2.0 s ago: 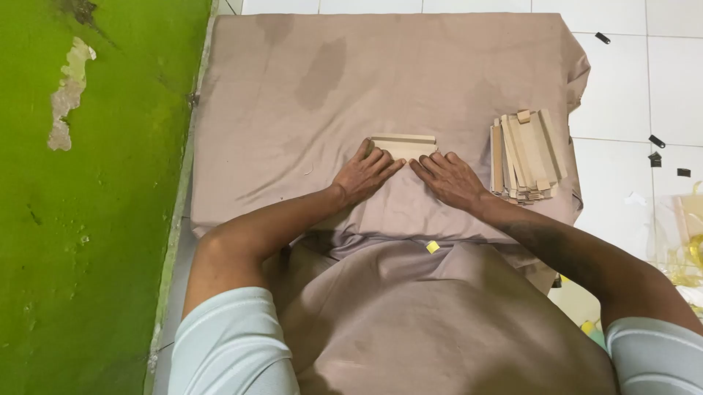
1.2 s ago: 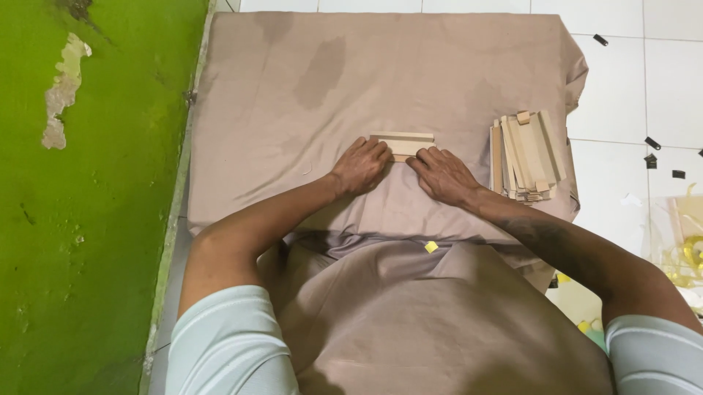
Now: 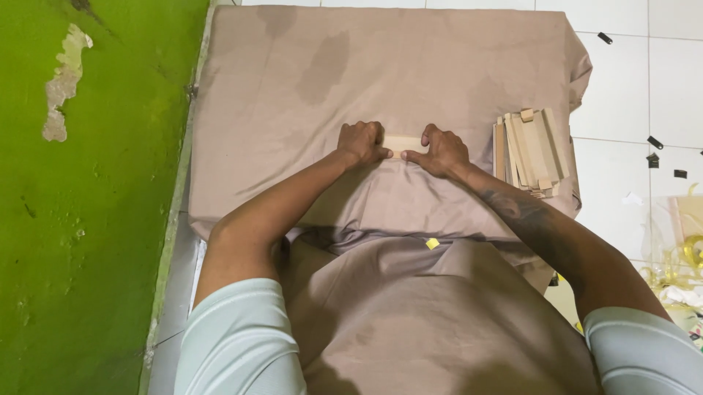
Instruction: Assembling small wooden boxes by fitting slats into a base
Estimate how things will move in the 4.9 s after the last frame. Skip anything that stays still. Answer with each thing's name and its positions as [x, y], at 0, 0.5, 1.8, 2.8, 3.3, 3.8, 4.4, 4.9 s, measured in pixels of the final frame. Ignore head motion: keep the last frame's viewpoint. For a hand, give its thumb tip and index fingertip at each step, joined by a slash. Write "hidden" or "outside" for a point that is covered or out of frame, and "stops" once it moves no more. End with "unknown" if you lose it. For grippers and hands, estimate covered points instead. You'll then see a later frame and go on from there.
tan cardboard box blank: [402, 147] [401, 146] [396, 148] [394, 145] [394, 151] stops
left hand: [387, 155]/[380, 147] [382, 154]/[366, 145] [381, 169]/[373, 164] [370, 153]/[373, 141] [386, 172]/[374, 158] [370, 162]/[369, 146] [372, 164]/[374, 143] [376, 170]/[365, 148]
right hand: [406, 156]/[426, 146] [409, 157]/[436, 141] [418, 172]/[416, 161] [414, 147]/[410, 130] [414, 169]/[417, 166] [413, 165]/[417, 128] [412, 172]/[408, 147] [409, 174]/[419, 147]

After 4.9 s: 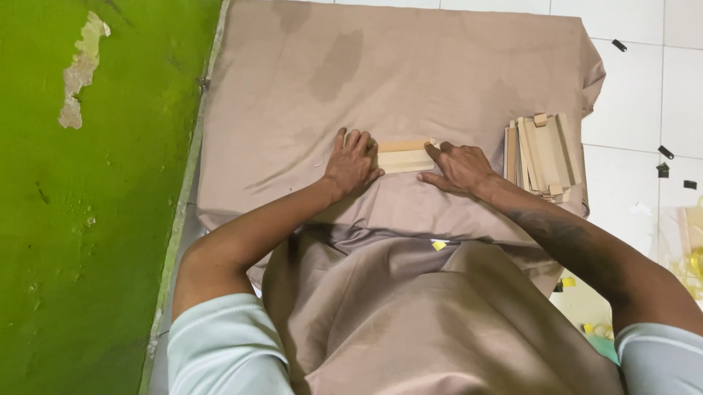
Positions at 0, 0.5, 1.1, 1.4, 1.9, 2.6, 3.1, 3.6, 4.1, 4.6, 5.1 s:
tan cardboard box blank: [403, 157] [399, 151] [403, 159] [399, 159] [399, 161] [402, 156] [404, 155] [403, 146] [402, 144] [398, 150] [398, 143]
left hand: [384, 171]/[374, 149] [376, 155]/[371, 145] [380, 156]/[378, 155] [377, 165]/[374, 162] [378, 170]/[390, 153] [382, 156]/[384, 150] [391, 168]/[383, 156] [381, 146]/[383, 140] [378, 147]/[374, 134] [382, 157]/[380, 152] [390, 153]/[387, 151]
right hand: [418, 176]/[429, 150] [422, 149]/[422, 131] [423, 158]/[428, 161] [420, 166]/[399, 159] [424, 172]/[405, 153] [421, 150]/[419, 150] [415, 174]/[421, 156] [419, 149]/[423, 142] [425, 148]/[430, 139] [416, 160]/[415, 157] [405, 159]/[406, 156]

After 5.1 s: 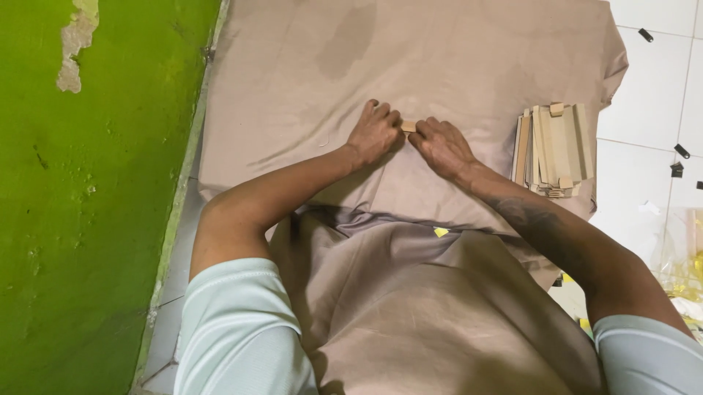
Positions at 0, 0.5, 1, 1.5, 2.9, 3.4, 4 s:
tan cardboard box blank: [408, 127] [410, 131] [409, 127] [410, 127] [409, 139] [413, 139] [416, 141]
left hand: [398, 138]/[395, 136] [386, 133]/[381, 127] [381, 126]/[373, 117] [384, 125]/[385, 121] [400, 152]/[387, 135] [397, 145]/[403, 137] [413, 144]/[414, 136]
right hand: [413, 144]/[415, 141] [431, 147]/[436, 143] [431, 134]/[442, 123] [431, 135]/[434, 123] [433, 157]/[431, 141] [441, 146]/[439, 137] [434, 142]/[434, 138]

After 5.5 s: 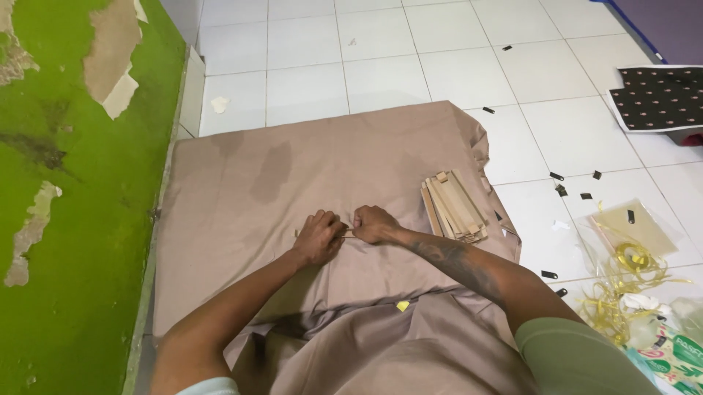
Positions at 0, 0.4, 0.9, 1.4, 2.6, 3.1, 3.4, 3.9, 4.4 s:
tan cardboard box blank: [343, 234] [340, 211] [334, 225] [341, 234] [339, 233] [338, 234] [339, 235] [343, 237] [337, 238]
left hand: [343, 241]/[341, 232] [345, 240]/[339, 225] [325, 244]/[330, 228] [344, 237]/[345, 228] [336, 237]/[336, 230] [337, 237]/[336, 231] [337, 242]/[336, 230] [339, 243]/[340, 239] [329, 246]/[325, 235]
right hand: [354, 233]/[356, 231] [350, 247]/[351, 248] [357, 234]/[354, 228] [357, 233]/[356, 230] [354, 227]/[352, 219] [350, 231]/[356, 222] [352, 232]/[354, 225] [352, 231]/[354, 227] [351, 238]/[349, 233]

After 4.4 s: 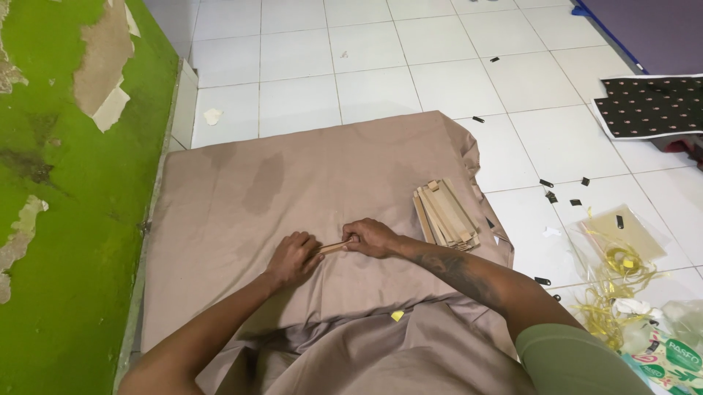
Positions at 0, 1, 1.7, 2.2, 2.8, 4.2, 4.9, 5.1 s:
tan cardboard box blank: [331, 248] [210, 244] [181, 251] [185, 249] [176, 261] stops
tan cardboard box blank: [448, 211] [448, 211] [449, 213] [447, 213] [387, 187] [334, 243] stops
left hand: [323, 256]/[319, 245] [213, 269]/[200, 258] [180, 273]/[162, 278] [188, 273]/[164, 260] [273, 261]/[266, 221] [313, 266]/[305, 258] [311, 251]/[307, 250] [313, 253]/[309, 247]
right hand: [345, 247]/[343, 242] [402, 220]/[402, 199] [434, 220]/[452, 206] [434, 223]/[449, 207] [396, 204]/[397, 206] [359, 248]/[362, 247] [354, 240]/[358, 241] [354, 240]/[356, 242]

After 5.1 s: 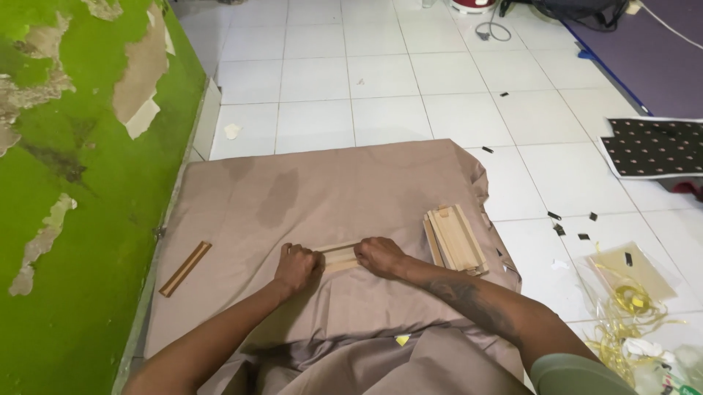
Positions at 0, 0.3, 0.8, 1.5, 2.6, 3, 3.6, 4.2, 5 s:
left hand: [319, 270]/[315, 264] [325, 268]/[328, 258] [325, 275]/[331, 267] [325, 285]/[328, 270] [320, 292]/[331, 265] [334, 289]/[341, 266] [324, 293]/[332, 275] [314, 264]/[318, 253] [321, 270]/[319, 263]
right hand: [360, 259]/[363, 261] [362, 258]/[361, 260] [361, 271]/[353, 262] [365, 278]/[359, 263] [366, 275]/[369, 262] [365, 282]/[344, 266] [359, 284]/[352, 269] [350, 259]/[351, 254] [350, 264]/[355, 261]

